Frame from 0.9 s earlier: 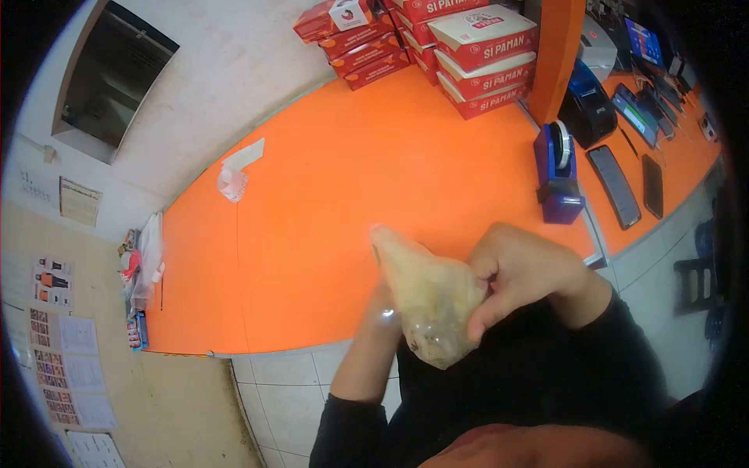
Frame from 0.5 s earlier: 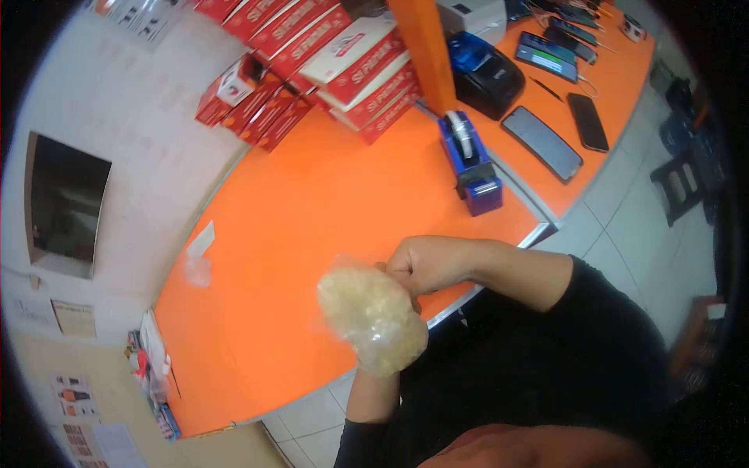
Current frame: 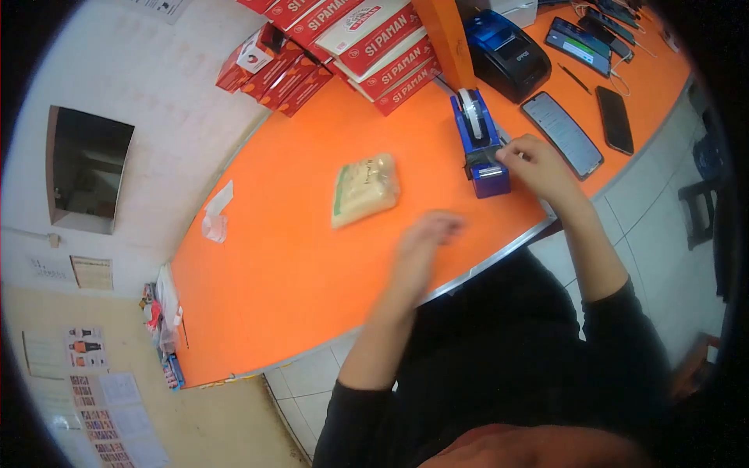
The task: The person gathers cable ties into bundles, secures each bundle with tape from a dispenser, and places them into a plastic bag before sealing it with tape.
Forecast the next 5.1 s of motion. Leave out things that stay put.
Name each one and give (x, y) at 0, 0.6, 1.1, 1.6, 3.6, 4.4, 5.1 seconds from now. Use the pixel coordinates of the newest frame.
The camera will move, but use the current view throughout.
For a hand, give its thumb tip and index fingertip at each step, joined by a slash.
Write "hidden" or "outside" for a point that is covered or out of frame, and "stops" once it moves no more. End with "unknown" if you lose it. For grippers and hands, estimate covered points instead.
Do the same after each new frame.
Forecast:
clear plastic bag of cream cable ties: (365, 190) (365, 190) (365, 190) (344, 184) (386, 190) (394, 192) (385, 169)
left hand: (438, 220)/(456, 219) (496, 176)/(513, 182) (432, 181)/(438, 177) (330, 183)/(327, 184) (244, 269)/(232, 248) (444, 234)/(422, 204) (387, 206)/(360, 177)
right hand: (504, 152)/(510, 158) (520, 280)/(519, 282) (497, 241)/(508, 247) (375, 191)/(397, 186) (367, 185)/(364, 171) (368, 188)/(363, 164) (365, 181)/(374, 164)

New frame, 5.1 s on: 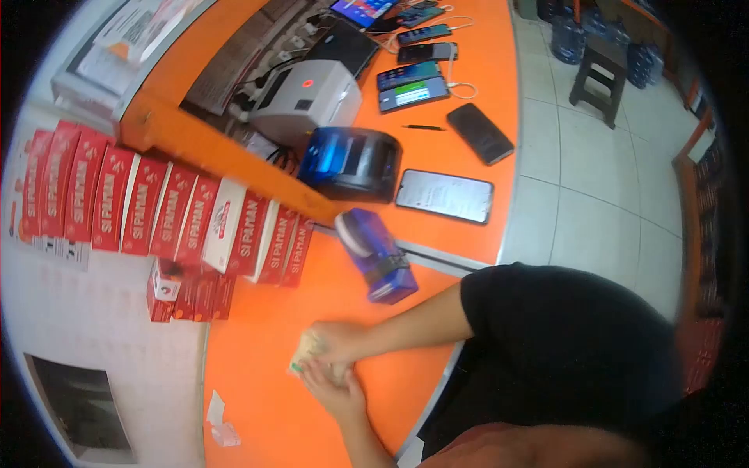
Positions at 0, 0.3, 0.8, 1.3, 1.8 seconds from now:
clear plastic bag of cream cable ties: (318, 353) (305, 361) (326, 400) (330, 407) (326, 399)
left hand: (343, 371)/(307, 362) (338, 375)/(303, 362) (294, 393)/(305, 364) (298, 391)/(316, 365) (312, 385)/(326, 364)
right hand: (314, 361)/(312, 340) (316, 350)/(312, 339) (318, 326)/(316, 339) (322, 347)/(326, 359) (321, 357)/(323, 360)

